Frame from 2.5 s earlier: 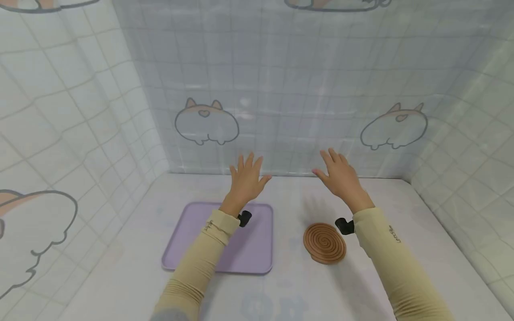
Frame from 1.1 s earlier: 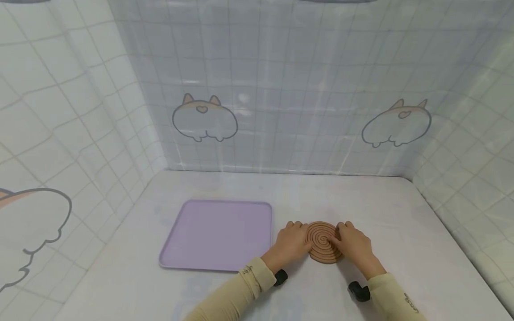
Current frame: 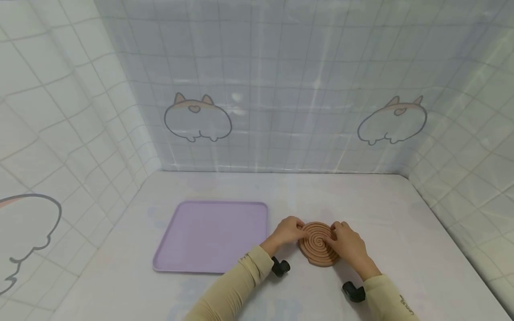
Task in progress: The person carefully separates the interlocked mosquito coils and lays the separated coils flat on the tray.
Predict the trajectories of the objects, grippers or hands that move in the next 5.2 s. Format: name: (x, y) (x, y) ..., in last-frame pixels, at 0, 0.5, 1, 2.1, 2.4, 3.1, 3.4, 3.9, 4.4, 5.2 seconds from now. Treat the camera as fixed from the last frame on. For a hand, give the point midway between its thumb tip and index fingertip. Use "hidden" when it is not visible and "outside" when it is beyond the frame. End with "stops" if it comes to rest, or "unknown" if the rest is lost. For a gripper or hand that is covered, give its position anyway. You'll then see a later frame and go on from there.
brown spiral mosquito coil: (317, 243) (318, 242) (312, 231) (306, 202) (304, 204) (302, 205) (302, 203) (298, 202) (295, 203) (291, 201)
brown spiral mosquito coil: (319, 244) (320, 242) (313, 232) (308, 203) (306, 205) (304, 206) (304, 204) (300, 203) (297, 203) (293, 202)
left hand: (301, 233) (301, 230) (297, 219) (282, 202) (280, 201) (277, 199) (277, 198) (273, 198) (271, 198) (269, 193)
right hand: (323, 237) (323, 232) (319, 226) (313, 207) (312, 205) (314, 203) (314, 202) (313, 205) (309, 206) (305, 208)

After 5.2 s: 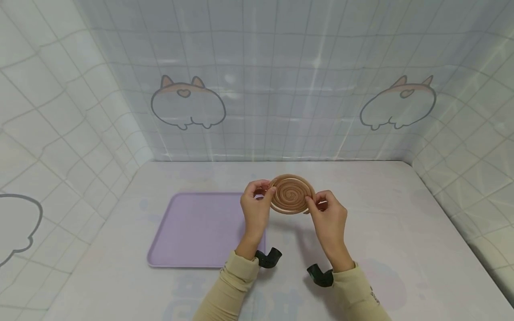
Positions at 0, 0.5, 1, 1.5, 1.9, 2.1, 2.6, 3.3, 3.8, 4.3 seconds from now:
brown spiral mosquito coil: (290, 194) (290, 193) (288, 200) (299, 187) (298, 188) (297, 190) (297, 192) (295, 193) stops
brown spiral mosquito coil: (292, 195) (293, 194) (290, 201) (302, 189) (301, 190) (300, 191) (300, 193) (298, 194) stops
left hand: (266, 186) (268, 185) (270, 183) (272, 184) (271, 186) (271, 187) (272, 186) (274, 188) (279, 192) (278, 191)
right hand: (305, 201) (302, 198) (294, 199) (309, 190) (309, 191) (308, 192) (307, 193) (304, 193) stops

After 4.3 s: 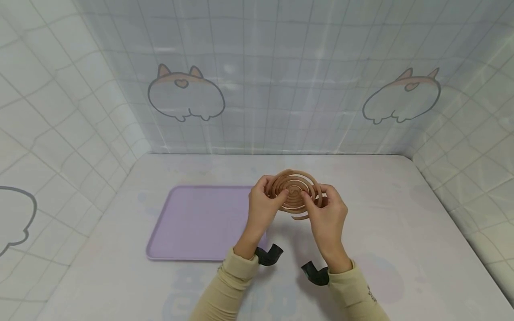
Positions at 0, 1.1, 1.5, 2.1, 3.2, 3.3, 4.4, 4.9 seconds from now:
brown spiral mosquito coil: (293, 192) (297, 191) (295, 191) (295, 193) (292, 202) (293, 202) (280, 203) (274, 198)
brown spiral mosquito coil: (296, 193) (301, 194) (299, 194) (300, 197) (296, 209) (297, 209) (310, 210) (315, 207)
left hand: (278, 187) (278, 182) (275, 182) (276, 183) (289, 192) (287, 192) (266, 186) (261, 182)
right hand: (301, 191) (300, 189) (297, 189) (299, 190) (293, 195) (293, 195) (308, 194) (314, 193)

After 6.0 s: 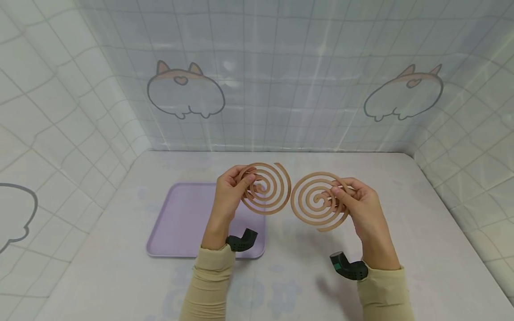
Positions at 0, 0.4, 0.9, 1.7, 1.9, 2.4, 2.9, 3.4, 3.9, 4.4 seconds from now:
brown spiral mosquito coil: (264, 188) (257, 190) (211, 194) (195, 199) (197, 203) (190, 219) stops
brown spiral mosquito coil: (319, 201) (321, 200) (322, 200) (323, 200) (321, 200) (322, 201) (321, 202) (307, 203) (264, 207) (239, 215)
left hand: (247, 173) (240, 175) (197, 182) (184, 204) (189, 211) (188, 227) (184, 232) (187, 228) (197, 219) (212, 216)
right hand: (326, 187) (328, 187) (329, 187) (330, 188) (329, 188) (330, 188) (330, 189) (310, 190) (261, 195) (236, 201)

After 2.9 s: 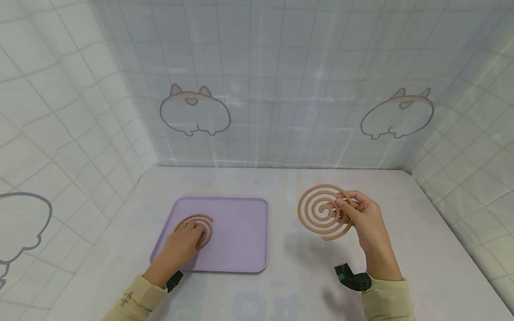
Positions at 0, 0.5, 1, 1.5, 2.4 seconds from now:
brown spiral mosquito coil: (324, 211) (310, 212) (269, 217) (244, 226) hidden
left hand: (189, 243) (193, 239) (203, 230) (218, 227) unknown
right hand: (331, 198) (313, 200) (266, 206) (240, 212) unknown

